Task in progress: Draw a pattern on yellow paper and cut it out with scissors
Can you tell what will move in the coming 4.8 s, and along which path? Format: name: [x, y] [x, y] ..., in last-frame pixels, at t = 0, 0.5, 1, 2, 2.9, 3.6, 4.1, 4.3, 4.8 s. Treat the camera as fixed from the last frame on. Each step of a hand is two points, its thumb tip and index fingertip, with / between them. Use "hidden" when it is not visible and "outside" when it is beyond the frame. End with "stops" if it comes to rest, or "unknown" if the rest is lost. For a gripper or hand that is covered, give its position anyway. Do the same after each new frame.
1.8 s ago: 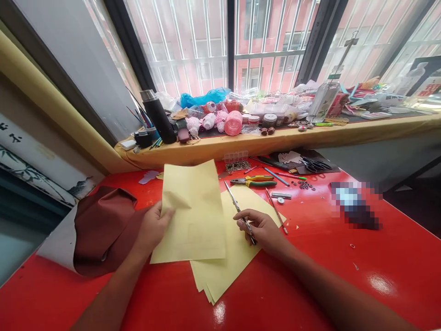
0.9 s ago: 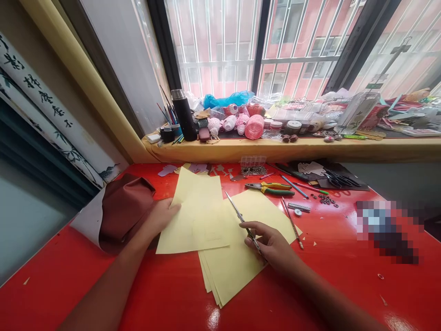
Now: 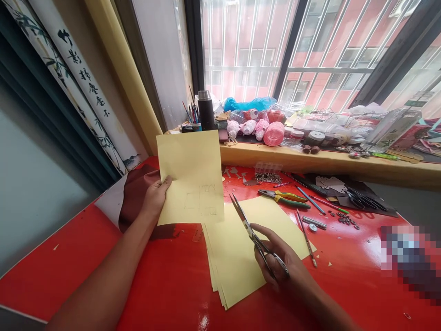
yellow paper sheet with pencil pattern: [192, 177] [194, 184] [195, 186] [196, 187] [197, 186] [200, 187] [203, 189] stops
metal scissors: [255, 238] [248, 247] [246, 249] [244, 249] [247, 245] [248, 245] [249, 244] stops
left hand: [174, 175]/[177, 178] [178, 177]/[181, 181] [179, 178]/[183, 182] [180, 178]/[182, 184] [181, 179]/[185, 182] [184, 180]/[187, 184] [186, 181]/[189, 185] stops
right hand: [262, 250]/[247, 227] [252, 269]/[240, 236] [250, 274]/[240, 240] [248, 278]/[239, 242] [249, 269]/[241, 239] [251, 268]/[242, 239] [253, 266]/[243, 238] [253, 264]/[244, 237] [254, 262]/[245, 237]

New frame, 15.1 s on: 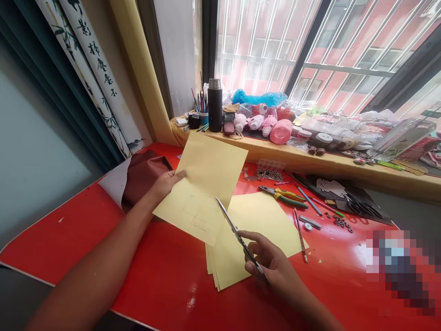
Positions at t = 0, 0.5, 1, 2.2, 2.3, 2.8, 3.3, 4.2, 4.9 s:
yellow paper sheet with pencil pattern: [202, 186] [189, 167] [216, 211] [242, 207] [239, 212] [267, 197] [241, 196] [216, 161] [229, 167]
metal scissors: [240, 239] [244, 237] [264, 237] [280, 244] [277, 244] [296, 230] [276, 237] [250, 236] [254, 232]
left hand: [188, 171]/[191, 175] [176, 165]/[178, 165] [206, 185]/[204, 192] [216, 196]/[212, 196] [215, 194]/[212, 194] [220, 220]/[220, 217] [218, 195]/[212, 198] [189, 169]/[188, 165] [199, 179]/[201, 175]
right hand: [242, 258]/[236, 235] [249, 258]/[238, 239] [262, 229]/[251, 226] [268, 227]/[268, 233] [265, 228]/[266, 236] [296, 215]/[295, 227] [271, 224]/[267, 231] [260, 255]/[241, 234] [262, 250]/[245, 230]

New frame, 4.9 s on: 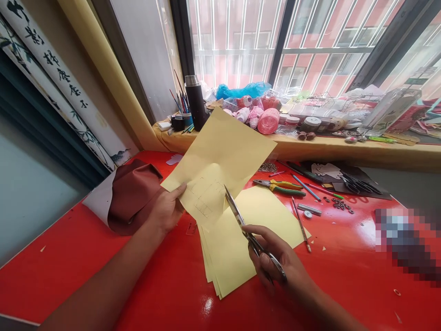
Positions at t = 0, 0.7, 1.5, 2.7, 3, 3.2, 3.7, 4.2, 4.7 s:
yellow paper sheet with pencil pattern: [218, 165] [225, 170] stops
metal scissors: [248, 232] [253, 227] [250, 230] [242, 237] stops
left hand: [187, 183]/[190, 178] [195, 188]/[199, 183] [193, 187]/[194, 183] [189, 187]/[192, 183] stops
right hand: [258, 251]/[240, 230] [260, 247]/[245, 226] [255, 250]/[243, 229] [247, 262]/[237, 238] stops

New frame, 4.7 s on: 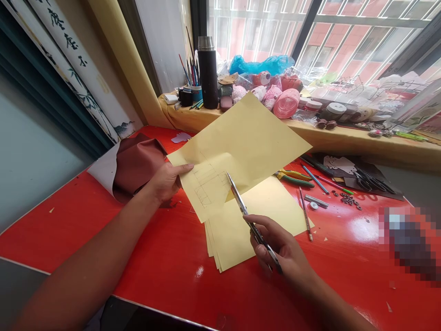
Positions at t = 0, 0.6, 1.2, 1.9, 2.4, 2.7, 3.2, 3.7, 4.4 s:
right hand: [255, 243]/[243, 220] [254, 241]/[243, 221] [254, 241]/[243, 221] [256, 239]/[247, 217] [259, 234]/[249, 214] [256, 238]/[246, 217] [248, 248]/[238, 227] [247, 247]/[238, 226] [251, 245]/[240, 223]

